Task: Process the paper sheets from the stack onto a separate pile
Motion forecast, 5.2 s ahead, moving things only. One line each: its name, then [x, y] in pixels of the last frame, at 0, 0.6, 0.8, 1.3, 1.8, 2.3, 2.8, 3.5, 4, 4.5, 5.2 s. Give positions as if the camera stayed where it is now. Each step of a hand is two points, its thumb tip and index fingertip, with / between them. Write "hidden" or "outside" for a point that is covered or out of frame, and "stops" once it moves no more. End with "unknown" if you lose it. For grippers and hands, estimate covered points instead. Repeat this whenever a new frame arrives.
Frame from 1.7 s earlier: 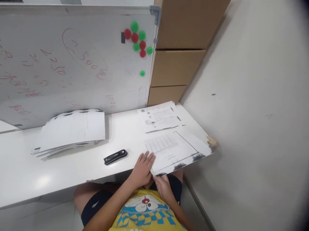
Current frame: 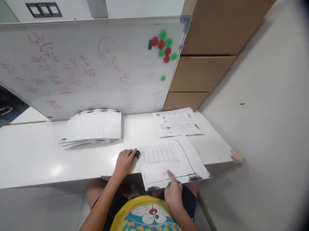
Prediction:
black stapler: [131, 155] [131, 153] [130, 153] [131, 152] [131, 152] [132, 152] [132, 153] [130, 156] [123, 159] stops
paper sheets with framed table: hidden [166, 164] [166, 162] [229, 142] [181, 120] [178, 122] stops
paper sheets with central text and stamp: [94, 126] [94, 126] [94, 126] [94, 126] [94, 126] [94, 126] [94, 126] [94, 126] [99, 130] [145, 149] [152, 160]
left hand: [134, 156]/[137, 147] [134, 155]/[136, 148] [133, 155]/[137, 149] [132, 154]/[134, 147] [131, 154]/[134, 147] [131, 154]/[134, 147] [132, 155]/[135, 149] [132, 158]/[135, 149] [105, 141]/[111, 138] [111, 142]/[113, 134] [94, 137]/[101, 133]

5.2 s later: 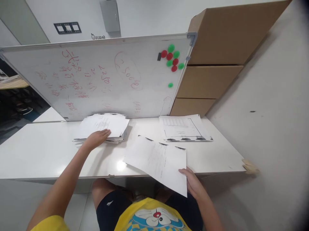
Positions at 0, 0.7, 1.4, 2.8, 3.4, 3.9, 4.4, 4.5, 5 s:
black stapler: [132, 158] [132, 158] [132, 158] [138, 156] [138, 156] [138, 156] [138, 157] [137, 159] [135, 159]
paper sheets with central text and stamp: [158, 163] [159, 160] [180, 157] [170, 172] [175, 167] [182, 129] stops
left hand: [105, 136]/[111, 134] [172, 189]/[175, 177] [154, 149]/[149, 136] [139, 158]/[144, 153] [139, 158]/[144, 152] [138, 158]/[143, 151] [140, 160]/[145, 152] [135, 155]/[139, 145] [126, 144]/[132, 141]
right hand: [179, 169]/[176, 165] [184, 163]/[180, 158] [205, 154]/[204, 154] [194, 169]/[191, 167] [200, 162]/[196, 159] [202, 128]/[203, 126] [201, 126]/[211, 123] [197, 131]/[205, 126] [161, 144]/[160, 142]

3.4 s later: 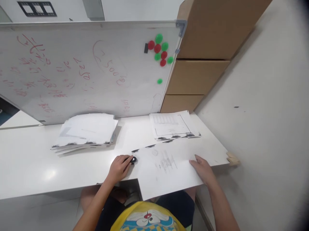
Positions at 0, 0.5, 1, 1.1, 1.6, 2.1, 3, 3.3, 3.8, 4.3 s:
paper sheets with central text and stamp: [167, 167] [173, 126] stops
small mostly blank paper sheets: hidden hidden hidden hidden [122, 136] [126, 143] [117, 135] [111, 131] [105, 131] [106, 134]
left hand: [129, 163]/[134, 156] [129, 163]/[134, 156] [131, 166]/[135, 156] [125, 160]/[129, 150] [115, 150]/[122, 145] [100, 153]/[109, 141] [88, 136]/[77, 132] [85, 132]/[76, 130] [81, 132]/[82, 129] [83, 130]/[78, 125]
right hand: [190, 160]/[187, 157] [191, 125]/[192, 123] [191, 124]/[199, 120] [187, 129]/[194, 124] [152, 147]/[151, 144] [129, 142]/[129, 139] [120, 135]/[120, 131] [127, 134]/[128, 131] [117, 138]/[117, 136] [121, 147]/[117, 143]

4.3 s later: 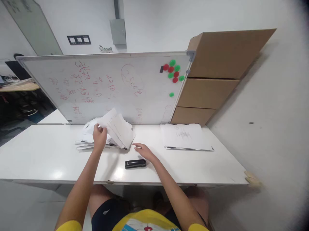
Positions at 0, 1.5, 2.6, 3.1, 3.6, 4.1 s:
small mostly blank paper sheets: [122, 133] [144, 142] [176, 169] [185, 172] [168, 172] [164, 173]
left hand: [105, 128]/[101, 123] [139, 142]/[138, 139] [158, 165]/[156, 157] [160, 168]/[162, 172] [141, 164]/[143, 158] [141, 165]/[142, 160]
right hand: [134, 147]/[130, 144] [144, 140]/[141, 137] [190, 172]/[189, 171] [199, 177]/[196, 176] [182, 172]/[179, 169] [178, 171]/[175, 167]

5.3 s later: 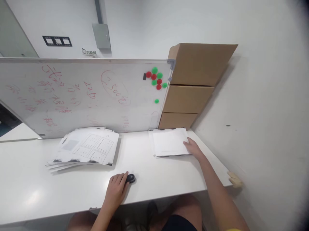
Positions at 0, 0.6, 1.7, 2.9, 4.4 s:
paper sheets with four printed tables: [94, 146] [94, 146] [120, 169] [151, 177] [179, 190]
paper sheets with gray printed block: hidden hidden [89, 146] [86, 138] [85, 145]
left hand: [127, 182]/[129, 172] [108, 173]/[110, 162] [113, 185]/[122, 178] [85, 143]/[83, 137] [154, 201]/[149, 193]

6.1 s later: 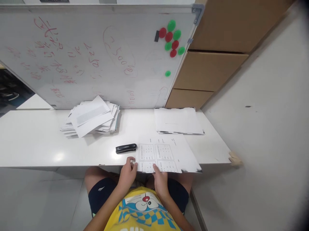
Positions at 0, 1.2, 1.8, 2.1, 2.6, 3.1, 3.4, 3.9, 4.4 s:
paper sheets with four printed tables: [164, 155] [157, 155] [190, 129] [213, 112] [178, 120] [176, 120] stops
paper sheets with gray printed block: [90, 116] [90, 116] [90, 116] [90, 116] [90, 116] [90, 116] [90, 116] [104, 128] [162, 160]
left hand: [136, 163]/[135, 161] [131, 152]/[133, 147] [129, 151]/[130, 143] [128, 150]/[129, 144] [128, 150]/[129, 145] [128, 151]/[130, 145] [106, 137]/[107, 129] [87, 147]/[95, 137] [142, 171]/[152, 164]
right hand: [155, 164]/[159, 158] [149, 165]/[151, 160] unknown

